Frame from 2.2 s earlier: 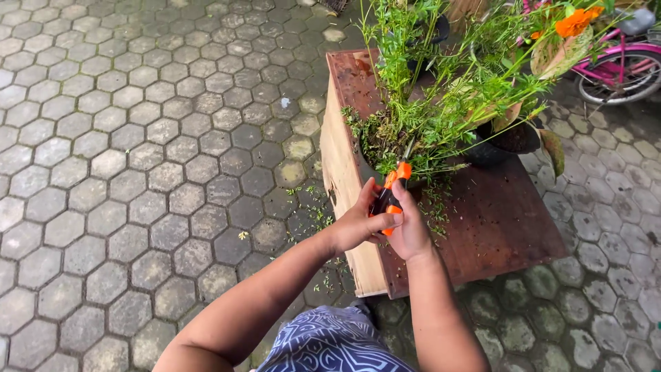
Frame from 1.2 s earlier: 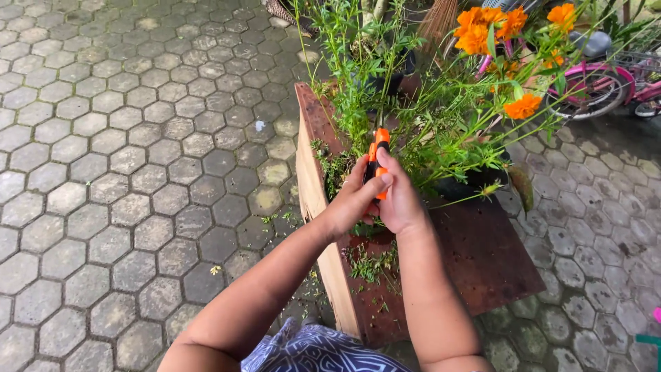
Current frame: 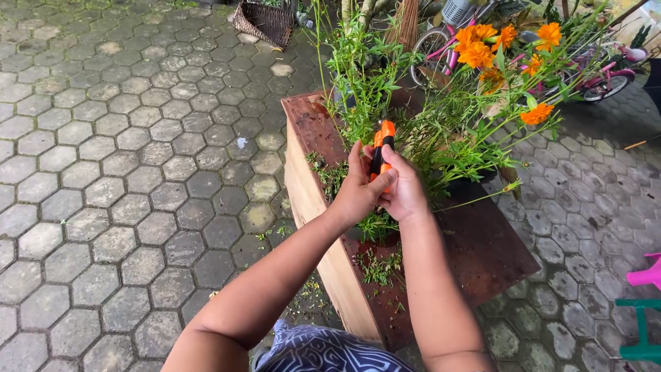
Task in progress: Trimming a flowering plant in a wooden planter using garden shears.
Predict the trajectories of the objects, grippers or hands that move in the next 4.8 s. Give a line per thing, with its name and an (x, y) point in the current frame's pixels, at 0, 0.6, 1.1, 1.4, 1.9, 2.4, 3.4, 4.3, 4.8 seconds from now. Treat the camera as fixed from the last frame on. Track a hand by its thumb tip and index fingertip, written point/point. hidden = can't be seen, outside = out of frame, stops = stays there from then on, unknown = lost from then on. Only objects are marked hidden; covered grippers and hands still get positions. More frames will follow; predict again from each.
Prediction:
orange and black garden shears: (383, 144) (383, 162) (386, 141) (386, 133) (388, 159) (390, 145) (391, 157) (393, 141) (392, 145)
left hand: (392, 168)/(358, 147) (398, 180)/(359, 165) (403, 154)/(360, 143) (399, 153)/(356, 132) (409, 187)/(366, 164) (407, 166)/(367, 156) (413, 181)/(367, 162) (406, 162)/(364, 146) (399, 168)/(364, 145)
right hand: (384, 144)/(366, 152) (384, 160)/(363, 178) (389, 131)/(371, 157) (386, 128)/(368, 144) (387, 160)/(372, 176) (392, 142)/(373, 164) (397, 153)/(390, 174) (395, 141)/(374, 151) (390, 146)/(375, 158)

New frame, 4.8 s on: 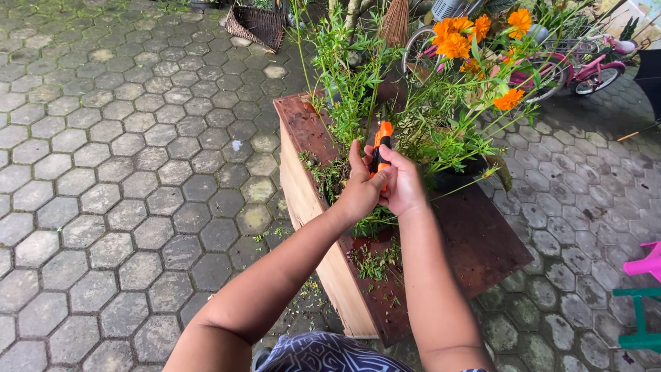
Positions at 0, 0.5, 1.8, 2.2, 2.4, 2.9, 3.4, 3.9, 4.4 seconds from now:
orange and black garden shears: (382, 143) (384, 156) (389, 142) (385, 153) (388, 149) (389, 139) (385, 146) (391, 156) (393, 145)
left hand: (390, 165)/(355, 144) (404, 177)/(364, 166) (396, 170)/(361, 142) (404, 178)/(361, 162) (408, 169)/(363, 158) (402, 158)/(362, 144) (402, 172)/(366, 157) (409, 175)/(368, 167) (410, 161)/(371, 155)
right hand: (380, 144)/(366, 156) (388, 152)/(367, 164) (384, 147)/(376, 156) (389, 150)/(367, 162) (395, 145)/(368, 158) (395, 135)/(372, 146) (388, 144)/(366, 158) (400, 149)/(372, 160) (401, 135)/(376, 148)

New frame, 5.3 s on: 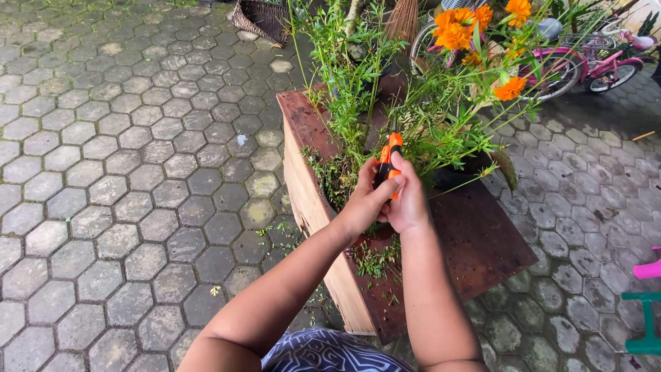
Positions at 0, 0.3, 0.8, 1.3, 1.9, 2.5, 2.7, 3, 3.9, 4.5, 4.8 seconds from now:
orange and black garden shears: (390, 154) (395, 144) (393, 140) (383, 157) (396, 146) (382, 168) (382, 173) (388, 170) (403, 141) (389, 170) (383, 161)
left hand: (402, 171)/(378, 156) (403, 163)/(381, 151) (397, 169)/(372, 148) (396, 175)/(366, 161) (406, 165)/(372, 152) (394, 191)/(363, 175) (383, 197)/(363, 180) (385, 192)/(366, 174) (403, 162)/(385, 151) (388, 188)/(369, 179) (381, 179)/(363, 174)
right hand: (393, 152)/(371, 164) (400, 144)/(376, 154) (391, 146)/(376, 151) (385, 155)/(364, 170) (398, 149)/(375, 157) (382, 168)/(364, 174) (373, 176)/(363, 180) (380, 166)/(372, 171) (399, 139)/(390, 148) (384, 165)/(373, 175) (376, 157)/(365, 172)

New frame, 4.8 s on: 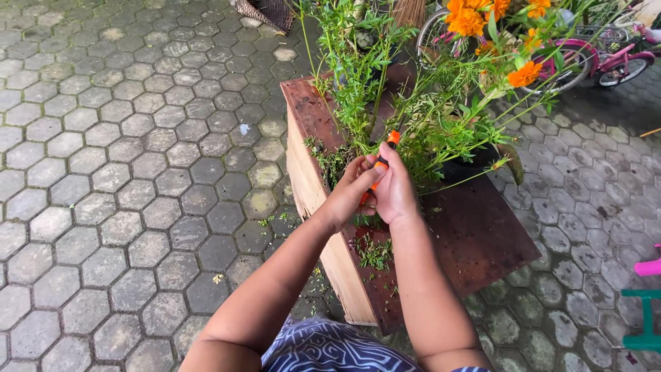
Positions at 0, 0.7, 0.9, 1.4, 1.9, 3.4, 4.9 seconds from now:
orange and black garden shears: (388, 149) (399, 139) (401, 148) (400, 141) (391, 148) (343, 210) (358, 151)
left hand: (387, 167)/(368, 163) (388, 162)/(374, 146) (400, 173)/(377, 160) (418, 163)/(379, 154) (399, 190)/(376, 165) (346, 264)/(337, 224) (360, 183)/(371, 182)
right hand: (382, 144)/(370, 159) (389, 139)/(381, 145) (392, 147)/(382, 154) (402, 143)/(387, 149) (383, 157)/(377, 155) (339, 228)/(337, 203) (343, 160)/(355, 161)

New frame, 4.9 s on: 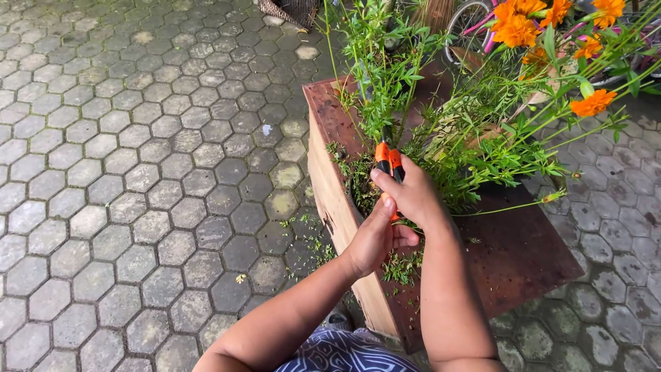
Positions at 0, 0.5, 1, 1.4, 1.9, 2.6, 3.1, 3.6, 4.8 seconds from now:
orange and black garden shears: (388, 163) (390, 169) (388, 187) (380, 193) (377, 181) (375, 180) (372, 207) (383, 193) (356, 220)
left hand: (389, 199)/(400, 194) (390, 213)/(393, 203) (396, 231)/(383, 212) (398, 229)/(375, 212) (396, 210)/(374, 203) (393, 214)/(367, 197) (392, 248)/(362, 220) (394, 221)/(369, 213) (377, 263)/(347, 234)
right hand: (372, 173)/(384, 173) (375, 181)/(383, 170) (377, 198)/(375, 197) (378, 199)/(370, 203) (381, 179)/(364, 187) (375, 183)/(366, 189) (372, 211)/(361, 211) (379, 193)/(375, 197) (356, 225)/(348, 225)

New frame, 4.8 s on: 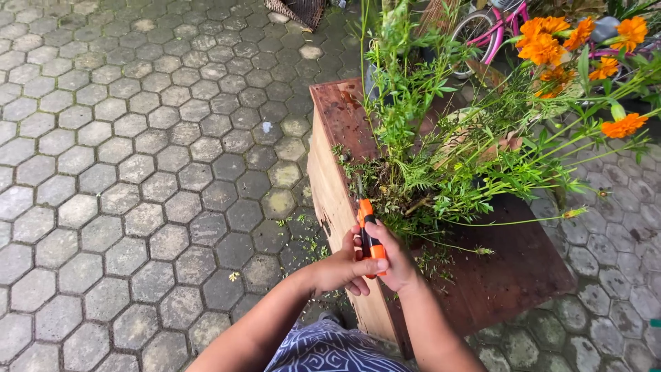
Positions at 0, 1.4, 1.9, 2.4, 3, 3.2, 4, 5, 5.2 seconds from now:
orange and black garden shears: (367, 221) (415, 202) (395, 202) (354, 208) (334, 202) (332, 202) (325, 203) (362, 215) (373, 217)
thin dry flower stem: hidden hidden outside (297, 85) (292, 135) (301, 134) (301, 153) hidden hidden
left hand: (390, 267)/(355, 235) outside outside (284, 98)/(291, 90) (273, 152)/(281, 141) (280, 158)/(287, 148) (288, 167)/(293, 164) (327, 60)/(331, 48) (348, 27)/(349, 3)
right hand: (367, 226)/(357, 226) (440, 234)/(395, 197) (427, 244)/(374, 192) (386, 263)/(326, 198) (336, 249)/(312, 205) (335, 251)/(307, 203) (322, 248)/(302, 208) (362, 265)/(338, 205) (372, 269)/(347, 201)

